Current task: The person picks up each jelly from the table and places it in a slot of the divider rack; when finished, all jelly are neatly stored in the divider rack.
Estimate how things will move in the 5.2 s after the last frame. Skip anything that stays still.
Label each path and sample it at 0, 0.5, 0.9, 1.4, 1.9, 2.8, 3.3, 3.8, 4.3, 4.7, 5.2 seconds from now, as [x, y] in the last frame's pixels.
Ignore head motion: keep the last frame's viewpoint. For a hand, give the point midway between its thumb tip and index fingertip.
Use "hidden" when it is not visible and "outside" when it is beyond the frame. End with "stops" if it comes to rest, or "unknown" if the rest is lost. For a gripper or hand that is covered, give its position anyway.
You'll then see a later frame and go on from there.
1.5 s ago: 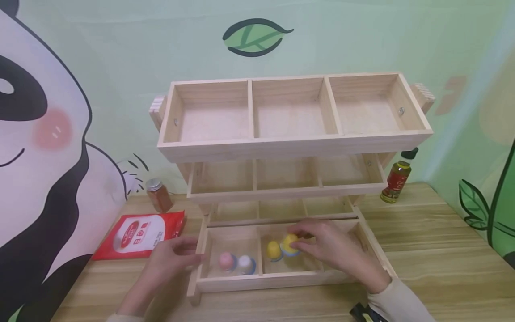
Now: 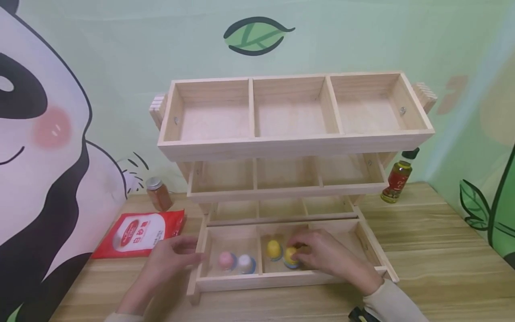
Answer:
right hand: [284, 245] [284, 247] [284, 247] [285, 245] [292, 245] [335, 259] [356, 271] [365, 284] [363, 292] [366, 295] [366, 286]

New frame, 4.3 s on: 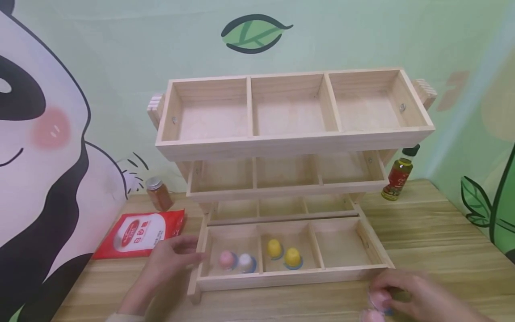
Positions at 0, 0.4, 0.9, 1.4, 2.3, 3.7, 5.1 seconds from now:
pink jelly cup: [381, 301] [383, 303] [381, 295] [368, 276] [343, 252] [331, 246] [330, 250]
right hand: [363, 291] [367, 294] [367, 284] [355, 263] [332, 240] [319, 233] [316, 240]

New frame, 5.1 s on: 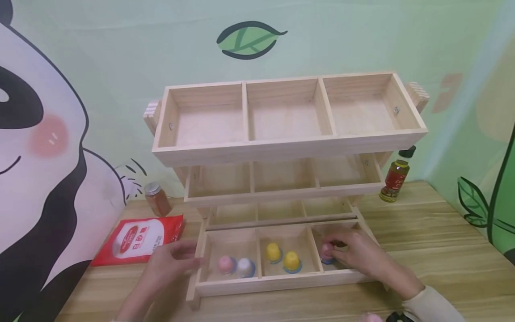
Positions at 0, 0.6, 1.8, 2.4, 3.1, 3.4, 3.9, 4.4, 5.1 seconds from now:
pink jelly cup: [372, 318] [372, 318] [372, 318] [372, 318] [372, 318] [372, 319] [365, 315] [363, 315] [358, 295]
right hand: [314, 242] [314, 241] [341, 249] [360, 277] [360, 297] [358, 301] [353, 298] [350, 297] [348, 279]

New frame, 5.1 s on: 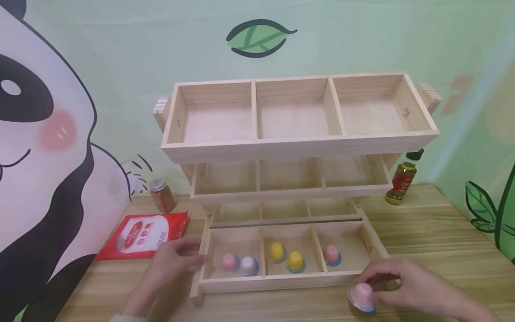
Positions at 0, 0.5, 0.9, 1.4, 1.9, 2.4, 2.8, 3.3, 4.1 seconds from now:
pink jelly cup: [363, 297] [358, 276] [355, 260] [351, 251] [351, 250] [352, 253] [350, 256] stops
right hand: [353, 281] [348, 260] [345, 247] [342, 239] [342, 237] [341, 240] [341, 245] stops

